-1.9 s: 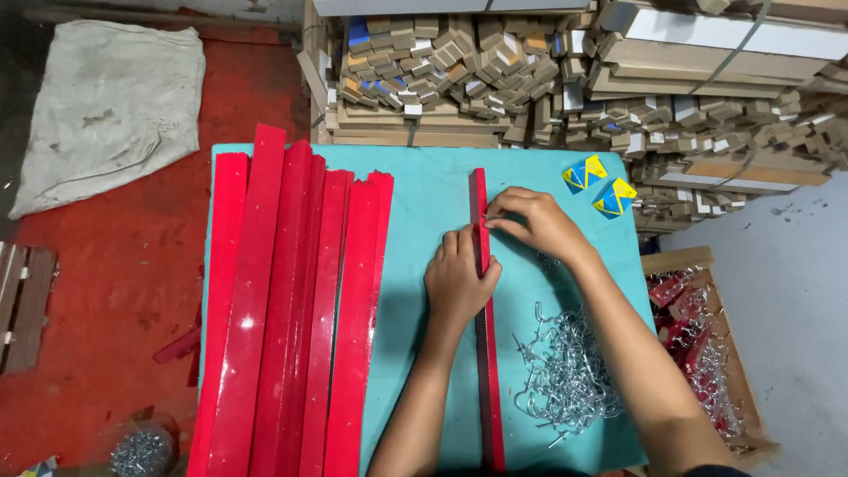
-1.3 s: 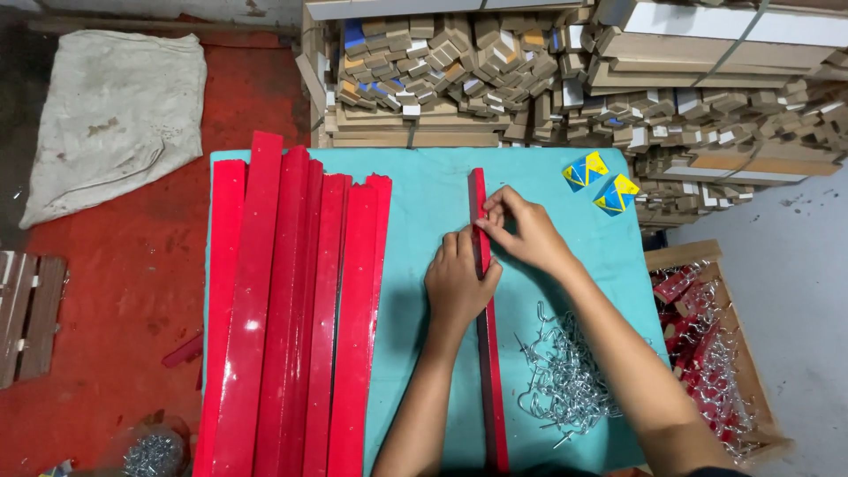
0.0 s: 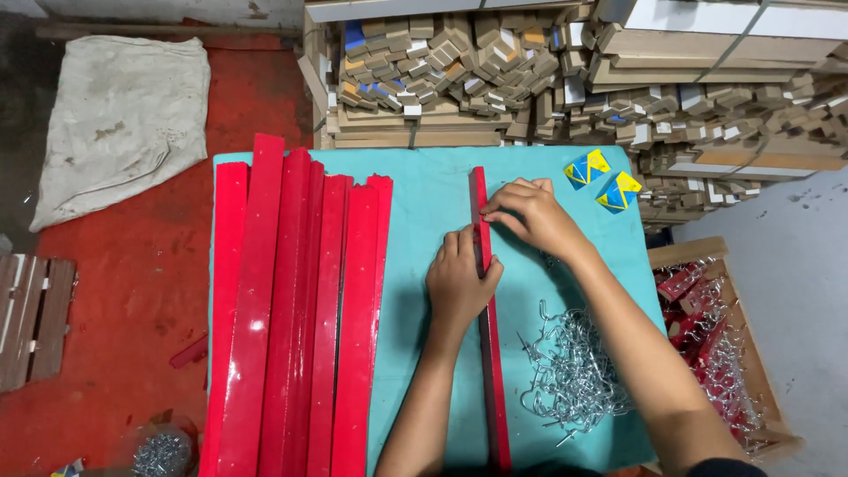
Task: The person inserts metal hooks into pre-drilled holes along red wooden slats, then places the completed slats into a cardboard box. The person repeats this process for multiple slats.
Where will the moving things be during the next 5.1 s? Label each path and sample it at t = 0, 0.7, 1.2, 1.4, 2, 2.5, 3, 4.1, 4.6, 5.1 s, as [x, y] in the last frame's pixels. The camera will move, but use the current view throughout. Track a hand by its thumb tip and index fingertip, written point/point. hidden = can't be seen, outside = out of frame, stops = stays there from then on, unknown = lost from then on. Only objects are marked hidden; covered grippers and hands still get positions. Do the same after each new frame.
small metal screw eye: hidden hidden hidden hidden [558, 245] [514, 398] hidden hidden [511, 412] [502, 404]
left hand: [493, 260]/[472, 228] [495, 263]/[475, 230] [496, 259]/[477, 248] [493, 255]/[478, 256] [505, 341]/[483, 300] [532, 441]/[512, 365] [528, 439]/[517, 368] [515, 440]/[513, 367] stops
right hand: [486, 218]/[490, 217] [482, 215]/[496, 216] [515, 219]/[521, 225] [538, 245]/[541, 238] [560, 245]/[566, 248] [525, 401]/[520, 394] [521, 410]/[521, 407] [506, 403]/[508, 403] [516, 426]/[510, 405] [503, 412]/[513, 411]

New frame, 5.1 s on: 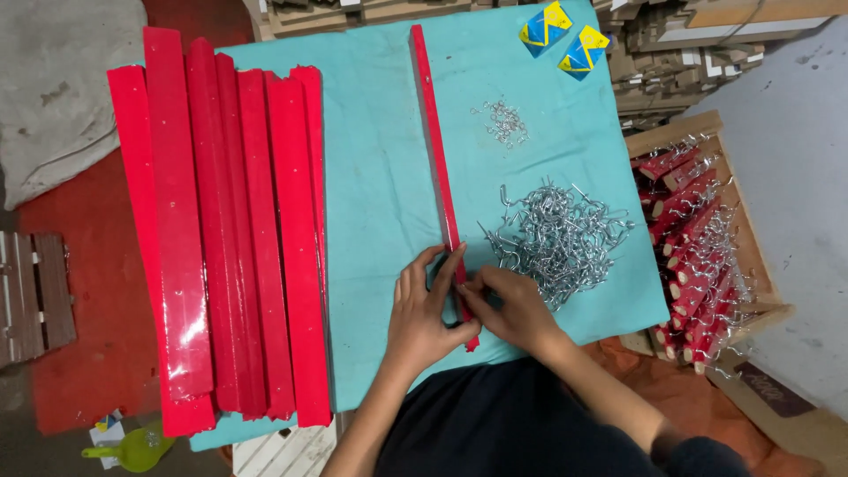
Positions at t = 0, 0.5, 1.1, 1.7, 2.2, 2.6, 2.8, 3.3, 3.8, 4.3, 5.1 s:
red wooden slat: [443, 186] [443, 185] [444, 186] [443, 187] [445, 185] [446, 188] [446, 187] [447, 188] [448, 189] [439, 191] [424, 201]
left hand: [476, 320]/[463, 246] [483, 321]/[464, 246] [483, 321]/[464, 244] [482, 320]/[465, 246] [484, 318]/[465, 246] [488, 313]/[466, 247] [488, 311]/[464, 246] [490, 312]/[466, 246] [486, 314]/[466, 247] [467, 310]/[454, 242] [431, 356]/[445, 279]
right hand: [462, 295]/[473, 293] [465, 293]/[467, 290] [464, 292]/[461, 287] [464, 292]/[466, 288] [467, 288]/[466, 287] [471, 293]/[463, 286] [467, 287]/[469, 285] [472, 287]/[467, 286] [465, 287]/[481, 287] [453, 274]/[475, 285] [515, 201]/[530, 197]

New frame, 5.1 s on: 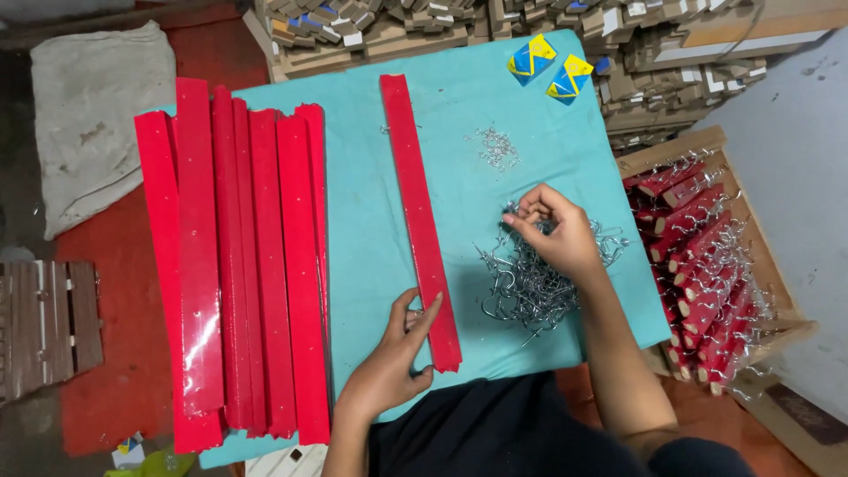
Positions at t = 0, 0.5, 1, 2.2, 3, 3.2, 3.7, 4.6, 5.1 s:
metal hook: [510, 212] [478, 300] [474, 330] [459, 346] [469, 341] stops
metal hook: hidden hidden hidden hidden [499, 263] [496, 280] [467, 282] [456, 262] [458, 262]
left hand: [430, 372]/[441, 297] [467, 370]/[437, 283] [472, 370]/[437, 287] [468, 344]/[439, 277] [451, 346]/[443, 287] [447, 313]/[450, 277] [454, 292]/[455, 285] [450, 300]/[434, 261] [449, 301]/[434, 259]
right hand: [507, 220]/[521, 216] [476, 301]/[469, 300] [479, 333]/[471, 334] [469, 346]/[457, 345] [501, 271]/[508, 272] [501, 283]/[497, 285] [467, 305]/[460, 271] [461, 268]/[452, 264] [467, 269]/[452, 262]

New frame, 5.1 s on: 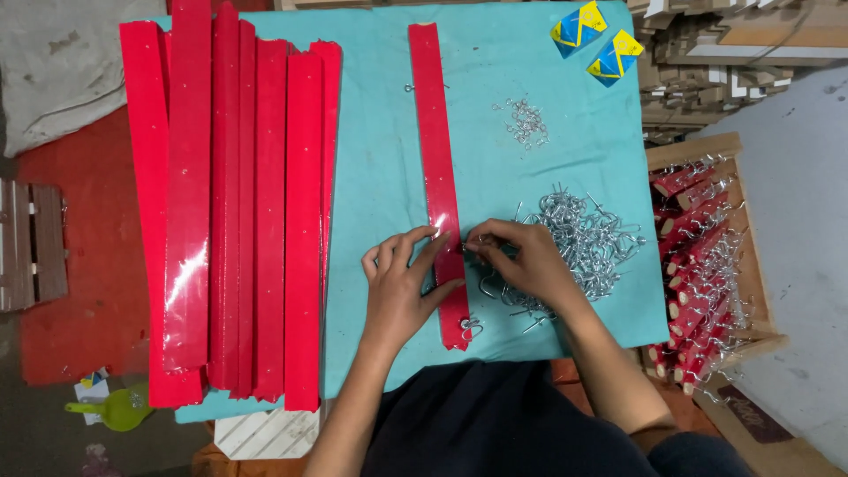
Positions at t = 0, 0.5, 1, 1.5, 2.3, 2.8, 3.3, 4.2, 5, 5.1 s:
metal hook: [473, 244] [458, 247] stops
metal hook: hidden hidden hidden [493, 225] [460, 162] [447, 175] stops
metal hook: hidden hidden hidden hidden hidden hidden hidden [468, 113] [457, 90] [458, 89]
left hand: [456, 282]/[447, 237] [453, 285]/[445, 236] [462, 284]/[442, 230] [475, 284]/[439, 198] [476, 266]/[436, 175] [479, 267]/[430, 174] [480, 272]/[421, 166] [444, 106]/[444, 132] [446, 145]/[425, 82] [446, 146]/[426, 82]
right hand: [479, 252]/[466, 243] [464, 256]/[453, 250] [478, 274]/[470, 244] [496, 226]/[501, 221] [464, 152]/[458, 168] [449, 169]/[449, 178] [503, 252]/[499, 244] [493, 124]/[466, 110] [453, 93]/[452, 90] [453, 94]/[452, 92]

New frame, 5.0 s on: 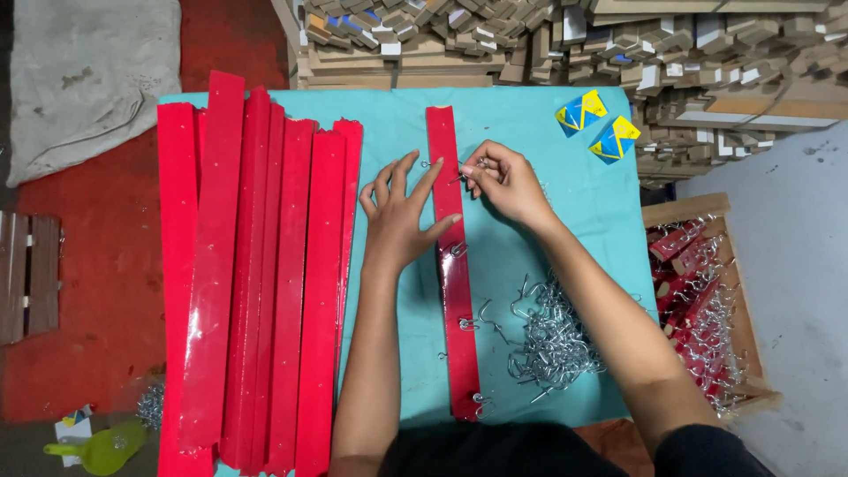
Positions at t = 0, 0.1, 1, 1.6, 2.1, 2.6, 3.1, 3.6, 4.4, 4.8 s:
metal hook: [470, 170] [472, 169] [452, 180] stops
metal hook: hidden hidden hidden [503, 167] [470, 92] [471, 89] [459, 108] [454, 112] [452, 119] [450, 118]
left hand: [459, 220]/[441, 163] [459, 220]/[442, 163] [462, 217]/[439, 157] [465, 198]/[466, 169] [473, 216]/[445, 149] [472, 219]/[444, 147] [472, 223]/[443, 148] [473, 222]/[441, 148] [475, 224]/[436, 145] [466, 218]/[437, 141]
right hand: [466, 170]/[465, 168] [466, 171]/[465, 170] [493, 328]/[504, 309] [492, 186]/[495, 179] [456, 100]/[463, 99] [457, 102]/[462, 103] [448, 117]/[457, 122] [448, 124]/[455, 131] [445, 132]/[457, 129] [443, 128]/[457, 118]

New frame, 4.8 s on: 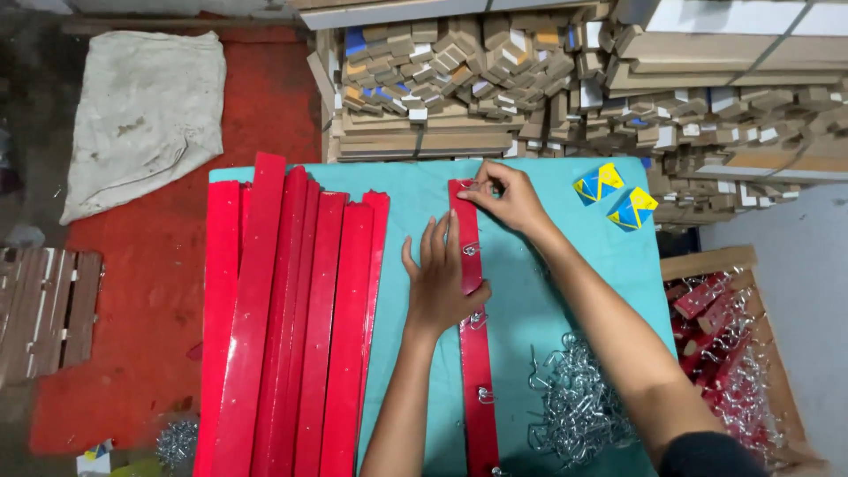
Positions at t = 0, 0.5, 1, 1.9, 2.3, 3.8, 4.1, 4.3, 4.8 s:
red wooden slat: [474, 331] [454, 320] [480, 316] [816, 453] [754, 398] [771, 393] [746, 384] [746, 384] hidden
metal hook: [498, 472] outside outside [747, 468] hidden hidden hidden hidden hidden
metal hook: [485, 395] [463, 399] [489, 420] [797, 458] hidden hidden hidden hidden hidden
metal hook: [476, 319] [463, 319] [502, 333] hidden hidden hidden hidden hidden hidden
metal hook: [470, 250] [459, 245] [511, 250] hidden hidden hidden hidden hidden hidden
metal hook: [468, 188] [470, 183] [539, 190] hidden hidden hidden hidden hidden hidden
left hand: [483, 285]/[455, 214] [473, 284]/[445, 207] [497, 268]/[473, 211] outside/[792, 456] [767, 435]/[747, 405] [767, 441]/[729, 402] [846, 467]/[842, 431] [841, 469]/outside [388, 452]/[383, 421]
right hand: [461, 197]/[475, 188] [506, 264]/[503, 257] [497, 352]/[498, 322] [806, 438]/[799, 434] [750, 387]/[742, 386] [773, 395]/[764, 399] [821, 402]/[821, 399] outside [533, 464]/[522, 453]

